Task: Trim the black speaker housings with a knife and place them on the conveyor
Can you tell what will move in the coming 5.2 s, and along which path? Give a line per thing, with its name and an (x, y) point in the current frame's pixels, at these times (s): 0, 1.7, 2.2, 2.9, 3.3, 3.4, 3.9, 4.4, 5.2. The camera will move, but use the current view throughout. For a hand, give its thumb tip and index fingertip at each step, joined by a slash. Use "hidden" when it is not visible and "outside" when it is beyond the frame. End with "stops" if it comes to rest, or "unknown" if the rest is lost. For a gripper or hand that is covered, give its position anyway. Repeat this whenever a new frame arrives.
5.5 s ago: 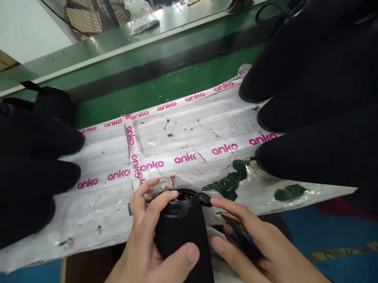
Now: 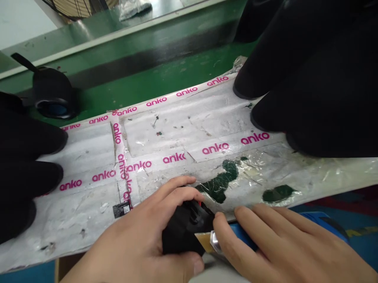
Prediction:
black speaker housing: (182, 236) (190, 249) (193, 263) (190, 272) (190, 268) (191, 268) (200, 276) (189, 281) (190, 267)
blue utility knife: hidden (234, 242) (241, 237) (230, 252) (230, 250) (231, 250) (246, 272) (246, 253) (230, 237)
left hand: (194, 263)/(205, 200) (207, 243)/(204, 209) (210, 240)/(212, 212) (211, 244)/(205, 210) (210, 242)/(206, 210) (209, 242)/(208, 212) (213, 248)/(217, 217) (211, 245)/(197, 207) (208, 243)/(204, 208)

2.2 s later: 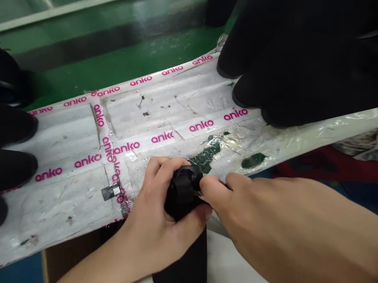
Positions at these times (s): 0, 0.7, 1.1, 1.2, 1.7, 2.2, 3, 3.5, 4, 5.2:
black speaker housing: (183, 220) (180, 228) (180, 225) (182, 224) (189, 229) (180, 234) (180, 223) (187, 233) (173, 238) (180, 214)
blue utility knife: (223, 193) (214, 208) (215, 207) (215, 207) (228, 220) (227, 206) (215, 197) (222, 203) hidden (228, 196)
left hand: (197, 201)/(198, 174) (198, 205)/(192, 174) (198, 203)/(193, 173) (196, 203)/(195, 175) (200, 208)/(203, 178) (198, 204)/(185, 172) (196, 204)/(191, 172) (201, 205)/(197, 177) (198, 212)/(190, 172) (178, 223)/(202, 180)
right hand: (241, 212)/(221, 211) (229, 199)/(213, 201) (239, 207)/(222, 212) (241, 210)/(222, 212) (252, 229)/(234, 228) (246, 207)/(220, 196) (234, 206)/(223, 212) (224, 210)/(225, 203) unknown

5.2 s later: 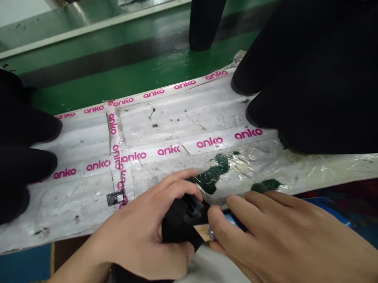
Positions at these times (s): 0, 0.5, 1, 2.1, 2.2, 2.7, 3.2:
black speaker housing: (177, 236) (184, 230) (180, 226) (175, 228) (176, 228) (176, 230) (159, 236)
blue utility knife: (232, 225) hidden hidden (228, 217) (231, 219) (229, 218) (225, 226)
left hand: (175, 244)/(204, 204) (206, 255)/(206, 214) (198, 241)/(203, 208) (198, 247)/(200, 201) (195, 247)/(202, 205) (195, 241)/(201, 208) (182, 226)/(177, 179)

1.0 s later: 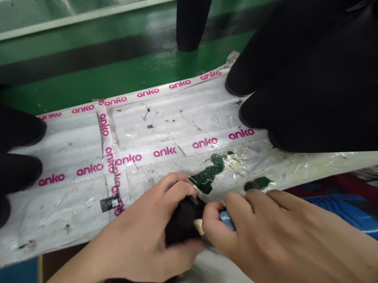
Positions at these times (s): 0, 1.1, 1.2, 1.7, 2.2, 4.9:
black speaker housing: (179, 230) (175, 234) (175, 233) (175, 235) (158, 244) (141, 205)
blue utility knife: hidden (225, 218) (228, 220) (227, 219) (224, 229) (183, 190)
left hand: (197, 245)/(202, 211) (198, 251)/(199, 204) (195, 251)/(200, 208) (194, 244)/(200, 211) (182, 231)/(175, 183) (148, 207)/(147, 173)

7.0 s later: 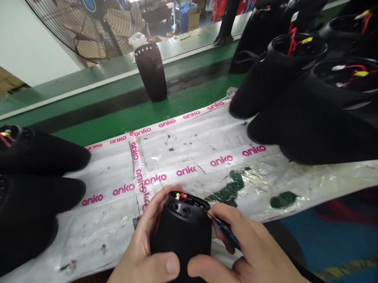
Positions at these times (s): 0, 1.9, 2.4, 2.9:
black speaker housing: (183, 240) (188, 226) stops
blue utility knife: (227, 233) hidden (214, 223) (210, 223)
left hand: (185, 262)/(173, 188) (188, 239)/(192, 190) (189, 235)/(192, 191) (189, 236)/(190, 192)

